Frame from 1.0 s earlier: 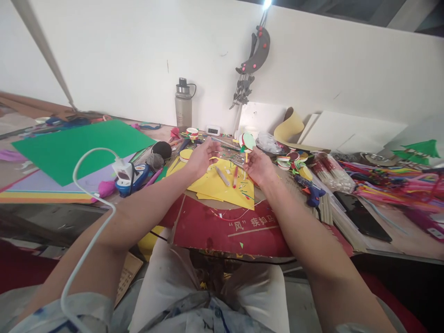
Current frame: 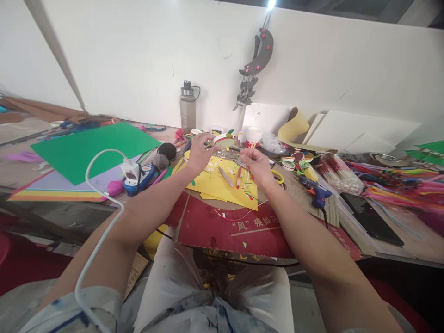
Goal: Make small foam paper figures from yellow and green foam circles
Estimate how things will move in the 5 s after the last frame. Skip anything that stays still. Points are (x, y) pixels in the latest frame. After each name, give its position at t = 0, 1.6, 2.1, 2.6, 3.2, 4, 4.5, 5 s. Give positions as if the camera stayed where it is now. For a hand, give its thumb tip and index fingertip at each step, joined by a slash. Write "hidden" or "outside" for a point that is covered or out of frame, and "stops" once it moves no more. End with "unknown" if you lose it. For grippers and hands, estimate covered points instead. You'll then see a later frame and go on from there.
green foam turtle figure: (223, 142) (224, 142) (215, 132) (215, 131) (215, 131) (219, 134) (224, 137) (229, 143)
left hand: (219, 147)/(215, 142) (220, 145)/(217, 144) (214, 133)/(210, 139) (214, 131)/(210, 139) (212, 132)/(210, 139) (218, 135)/(210, 142) (225, 142)/(217, 143) (226, 150)/(221, 145)
right hand: (238, 155)/(241, 153) (235, 163)/(233, 157) (235, 162)/(233, 158) stops

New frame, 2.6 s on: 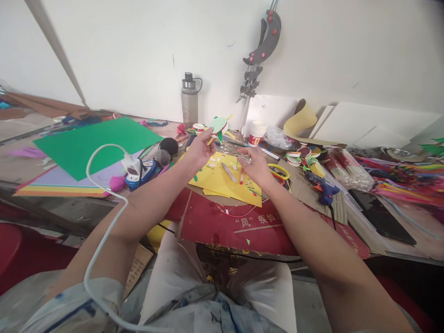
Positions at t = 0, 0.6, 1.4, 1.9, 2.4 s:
green foam turtle figure: (218, 125) (217, 125) (221, 128) (227, 130) (232, 137)
left hand: (216, 125)/(212, 133) (214, 126)/(212, 134) (221, 129)/(212, 136) (227, 136)/(219, 137) (229, 144)/(223, 139)

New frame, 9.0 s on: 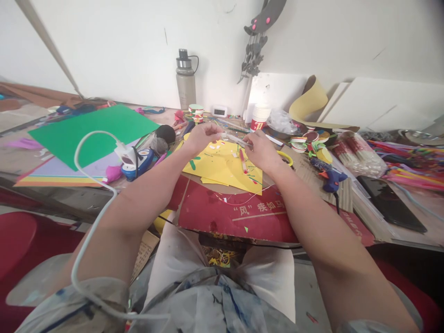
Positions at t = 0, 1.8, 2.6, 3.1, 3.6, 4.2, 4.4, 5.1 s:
white cup ring with yellow foam circle: hidden hidden (200, 137) (230, 143) (227, 133) (228, 133) (227, 132) (219, 125)
red cup ring with yellow foam circle: hidden hidden (201, 133) (232, 140) (232, 132) (242, 127) (249, 123) (241, 135)
left hand: (221, 137)/(220, 133) (207, 145)/(204, 128) (204, 143)/(201, 125) (239, 156)/(241, 126) (236, 141)/(240, 122) (230, 135)/(237, 121) (228, 133)/(237, 119) (205, 107)/(231, 113)
right hand: (248, 147)/(242, 146) (264, 144)/(267, 147) (263, 144)/(265, 139) (230, 137)/(236, 135) unknown

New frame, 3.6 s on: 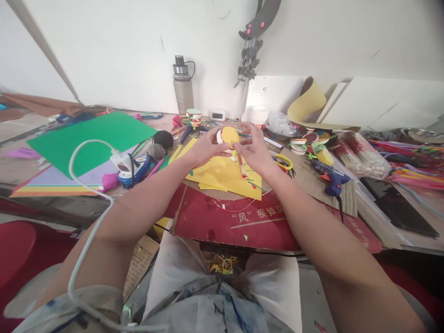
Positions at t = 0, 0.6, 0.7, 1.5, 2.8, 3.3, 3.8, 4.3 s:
white cup ring with yellow foam circle: (223, 138) (224, 138) (224, 137) (216, 130) (215, 128) (223, 137) stops
red cup ring with yellow foam circle: (230, 137) (239, 132) (246, 127) (239, 139) (237, 146) (239, 132) (241, 133) (233, 137)
left hand: (233, 146)/(237, 126) (226, 140)/(234, 125) (224, 138)/(233, 123) (200, 113)/(228, 117) (210, 116)/(222, 116) (217, 119)/(232, 129) (224, 139)/(228, 120) (226, 147)/(233, 124)

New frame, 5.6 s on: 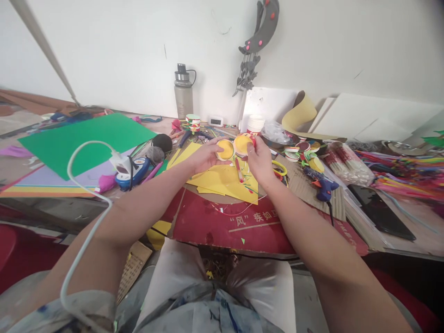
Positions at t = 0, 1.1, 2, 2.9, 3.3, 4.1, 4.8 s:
white cup ring with yellow foam circle: (225, 149) (226, 141) (224, 141) (205, 125) (201, 119) (211, 126) (194, 117)
red cup ring with yellow foam circle: (243, 145) (234, 140) (238, 139) (225, 169) stops
red-handled scissors: (274, 170) (274, 170) (274, 170) (274, 170) (254, 166) (252, 157) (250, 144)
left hand: (226, 151)/(230, 140) (229, 144)/(234, 130) (221, 138)/(228, 133) (200, 125)/(201, 118) (194, 118)/(200, 114) (210, 135)/(208, 116) (194, 121)/(189, 113)
right hand: (244, 141)/(241, 138) (228, 150)/(233, 129) (231, 145)/(237, 130) (256, 151)/(255, 149) (267, 170)/(266, 166) unknown

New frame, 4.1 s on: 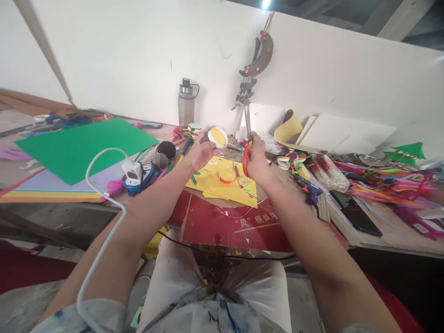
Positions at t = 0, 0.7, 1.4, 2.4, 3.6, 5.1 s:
white cup ring with yellow foam circle: (217, 137) (202, 128) (218, 137) (220, 138) (219, 141) (214, 140)
red-handled scissors: (251, 164) (247, 155) (236, 156) stops
left hand: (217, 145)/(215, 128) (202, 132)/(197, 125) (223, 149)/(218, 124) (225, 149)/(221, 122) (218, 148)/(221, 136) (208, 133)/(219, 133)

